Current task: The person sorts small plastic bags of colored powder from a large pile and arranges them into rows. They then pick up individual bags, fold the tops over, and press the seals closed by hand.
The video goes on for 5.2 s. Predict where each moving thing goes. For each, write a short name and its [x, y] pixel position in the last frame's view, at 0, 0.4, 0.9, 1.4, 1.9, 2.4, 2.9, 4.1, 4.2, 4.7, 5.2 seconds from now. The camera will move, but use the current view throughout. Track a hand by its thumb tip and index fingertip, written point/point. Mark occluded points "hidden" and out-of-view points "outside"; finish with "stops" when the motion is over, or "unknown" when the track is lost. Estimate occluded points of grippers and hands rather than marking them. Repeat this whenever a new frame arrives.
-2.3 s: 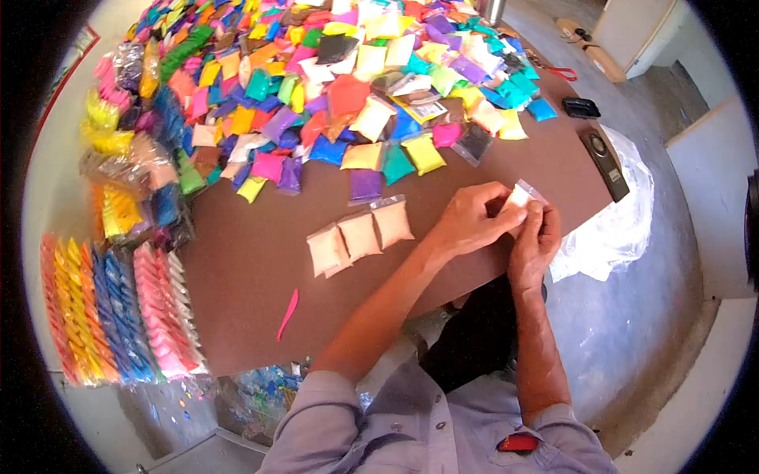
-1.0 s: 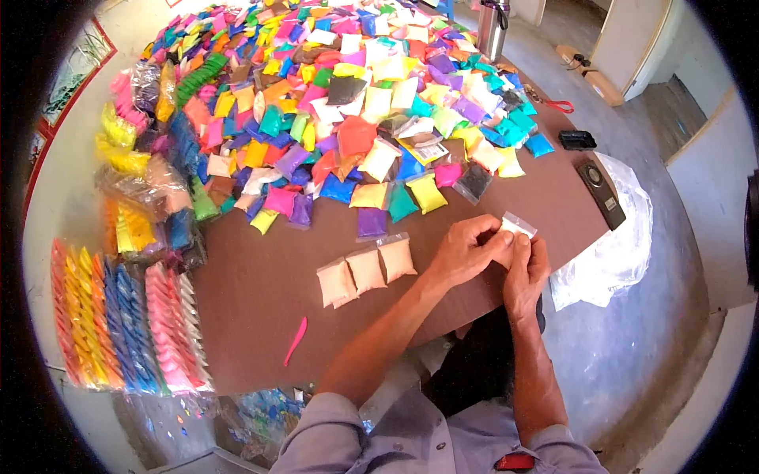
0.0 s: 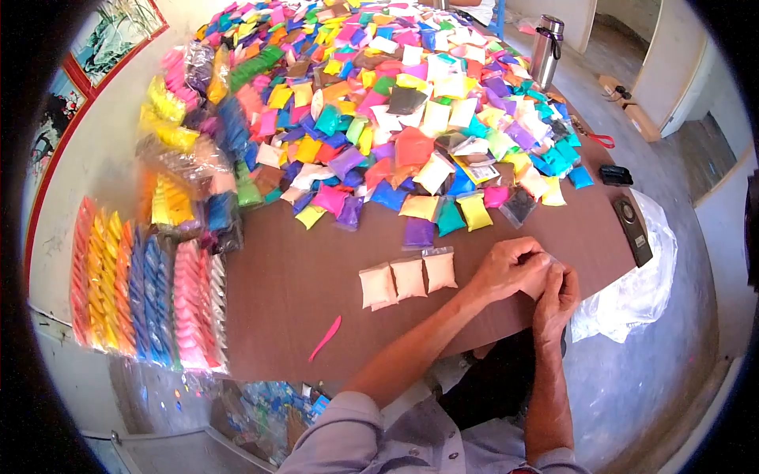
small peach powder bag: [537, 276] [546, 273] [549, 271] [554, 268] [555, 263] [552, 263] [536, 274] [538, 283] [539, 281] [538, 283] [528, 294]
left hand: [545, 258]/[541, 259] [549, 263]/[540, 267] [552, 267]/[539, 270] [553, 270]/[544, 268] [548, 275]/[546, 269] [548, 265]/[546, 263] [539, 257]/[541, 259] [535, 282]/[532, 283] [537, 284]/[533, 284] [536, 287]/[530, 291] [526, 278]/[523, 285]
right hand: [556, 267]/[547, 267] [566, 269]/[555, 269] [568, 267]/[555, 270] [574, 268]/[561, 268] [572, 265]/[559, 265] [564, 265]/[554, 262] [553, 268]/[548, 267] [565, 273]/[552, 273] [567, 272]/[553, 272] [566, 273]/[553, 277] [553, 277]/[547, 278]

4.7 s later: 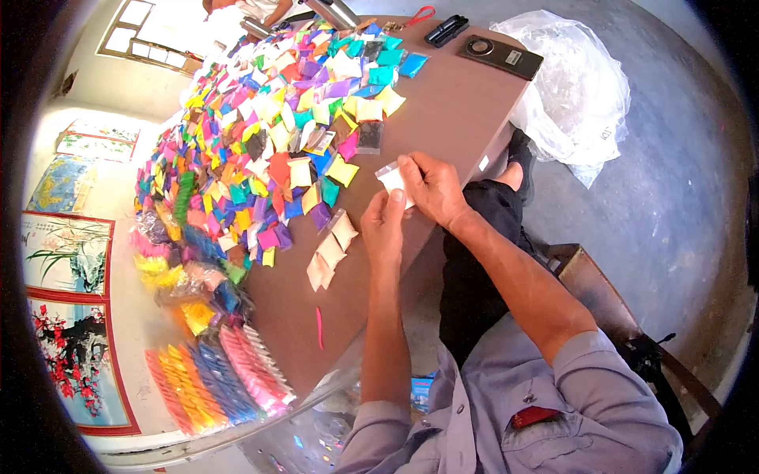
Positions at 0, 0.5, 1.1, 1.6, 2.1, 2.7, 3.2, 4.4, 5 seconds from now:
small peach powder bag: [395, 186] [395, 200] [395, 202] [392, 204] [394, 206] [399, 201] [400, 200] [391, 208] [392, 207]
pink plastic sculpting tool: [320, 328] [320, 328] [320, 328] [320, 328] [320, 328] [320, 328] [320, 328] [319, 321] [334, 297]
left hand: [396, 191]/[405, 194] [385, 190]/[393, 196] [380, 194]/[385, 189] [378, 195]/[384, 189] [377, 197]/[382, 193] [375, 199]/[383, 195] [377, 196]/[388, 198] [311, 325]/[305, 324] [328, 306]/[326, 306]
right hand: [403, 161]/[407, 170] [394, 173]/[400, 175] [393, 177]/[401, 181] [390, 180]/[394, 183] [391, 186]/[393, 185] [397, 177]/[400, 181] [399, 173]/[401, 186] [385, 184]/[395, 186] [399, 222]/[399, 202]

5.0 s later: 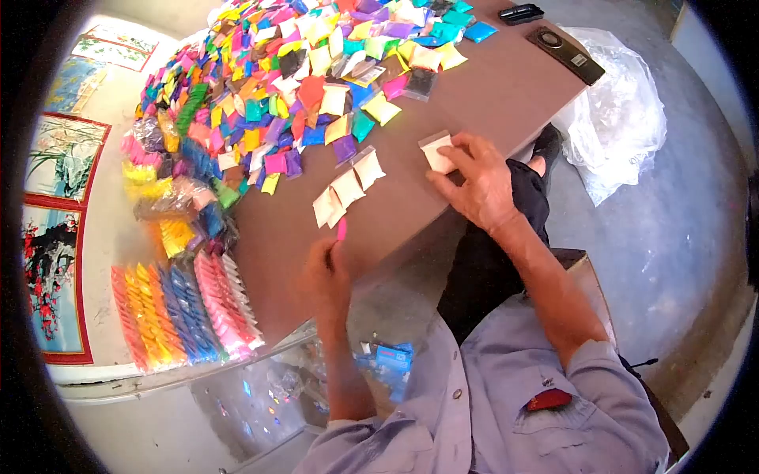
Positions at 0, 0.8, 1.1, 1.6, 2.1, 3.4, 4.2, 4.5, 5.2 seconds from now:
small peach powder bag: [439, 154] [445, 160] [448, 162] [447, 164] [444, 160] [450, 163] [444, 163] [443, 162] [400, 164]
pink plastic sculpting tool: [340, 238] [416, 154] [440, 151] [436, 144] [418, 159] [449, 156] [390, 193] [286, 230] [285, 233]
left hand: [335, 245]/[332, 246] [415, 153]/[412, 151] [438, 149]/[437, 146] [433, 140]/[433, 137] [417, 160]/[413, 159] [445, 153]/[444, 149] [388, 195]/[385, 193] [281, 234]/[284, 233] [276, 233]/[279, 236]
right hand: [441, 172]/[447, 151] [459, 182]/[462, 168] [463, 177]/[466, 166] [463, 176]/[466, 168] [460, 174]/[462, 163] [460, 172]/[460, 163] [454, 181]/[457, 166] [451, 183]/[453, 166] [405, 184]/[403, 164]

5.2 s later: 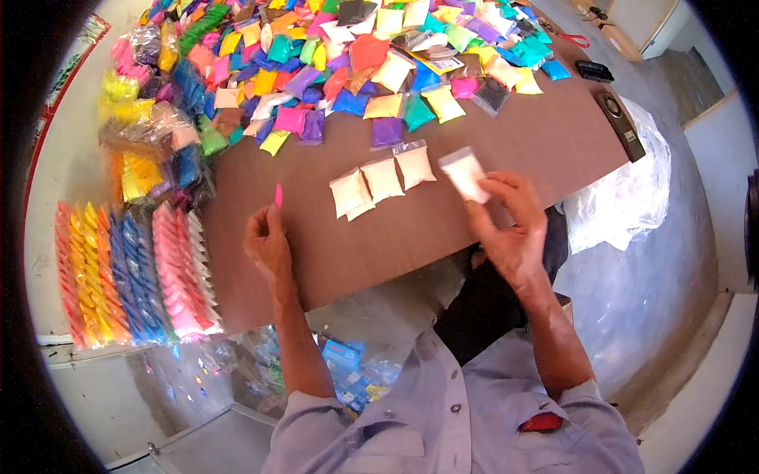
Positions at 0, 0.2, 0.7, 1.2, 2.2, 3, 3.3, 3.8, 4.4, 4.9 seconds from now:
small peach powder bag: [465, 177] [397, 176] [377, 176] stops
pink plastic sculpting tool: [279, 207] [276, 208] [275, 206] [275, 211] [272, 217] [289, 220] stops
small peach powder bag: hidden hidden hidden hidden hidden [532, 165] [522, 163] [544, 149] [546, 159] [555, 156]
left hand: [272, 207]/[274, 210] [270, 209]/[272, 212] [269, 207]/[273, 210] [269, 208]/[272, 212] [265, 210]/[267, 213] [317, 224]/[309, 221] [523, 172]/[508, 167] [546, 147]/[542, 147] [551, 144]/[540, 152] [558, 157]/[540, 165]
right hand: [476, 205]/[485, 184] [408, 204]/[413, 184] [381, 202]/[383, 187] [399, 191]/[403, 172] [449, 40]/[454, 37] [547, 187]/[551, 182] [542, 187]/[548, 184] [559, 155]/[554, 150] [559, 153]/[555, 154] [569, 149]/[555, 149]

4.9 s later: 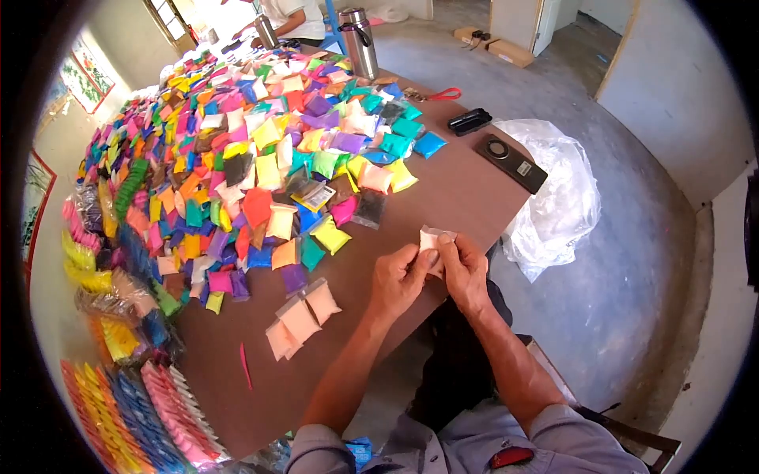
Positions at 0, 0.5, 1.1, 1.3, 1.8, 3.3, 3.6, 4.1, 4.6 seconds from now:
small peach powder bag: [434, 250] [440, 247] [434, 253] [436, 254] [427, 259] [432, 251] [433, 250] [436, 248] [422, 274]
right hand: [444, 238]/[434, 240] [455, 236]/[442, 237] [444, 240]/[433, 239] [443, 241]/[433, 240] [436, 245]/[431, 249] [449, 235]/[434, 245] [449, 235]/[434, 244] [448, 236]/[436, 245] [436, 258]/[428, 260]

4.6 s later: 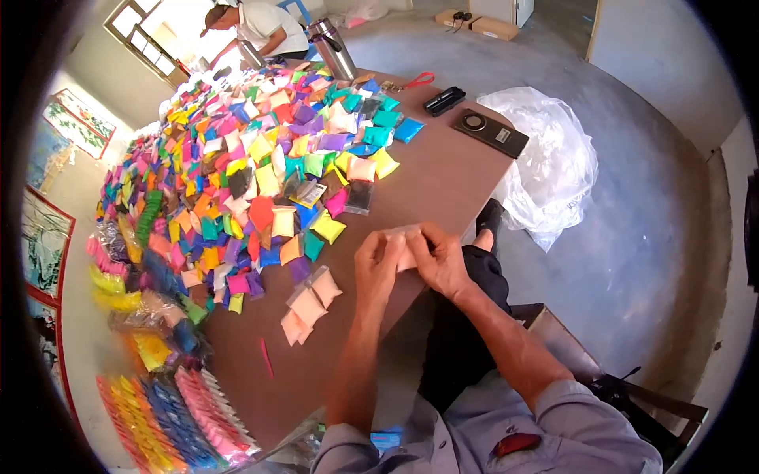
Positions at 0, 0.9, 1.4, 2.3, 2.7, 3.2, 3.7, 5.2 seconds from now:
small peach powder bag: [404, 248] [404, 338] [411, 324] [417, 310] [411, 318] [400, 314] [411, 299] [403, 304]
left hand: [401, 234]/[404, 245] [397, 335]/[398, 332] [413, 330]/[412, 331] [412, 311]/[414, 314] [402, 313]/[406, 319] [390, 311]/[391, 320] [401, 313]/[388, 301] [401, 316]/[399, 307]
right hand: [413, 231]/[409, 234] [404, 316]/[399, 323] [416, 301]/[409, 316] [424, 286]/[418, 305] [417, 292]/[412, 310] [417, 290]/[410, 296] [421, 294]/[407, 291] [407, 301]/[399, 300]

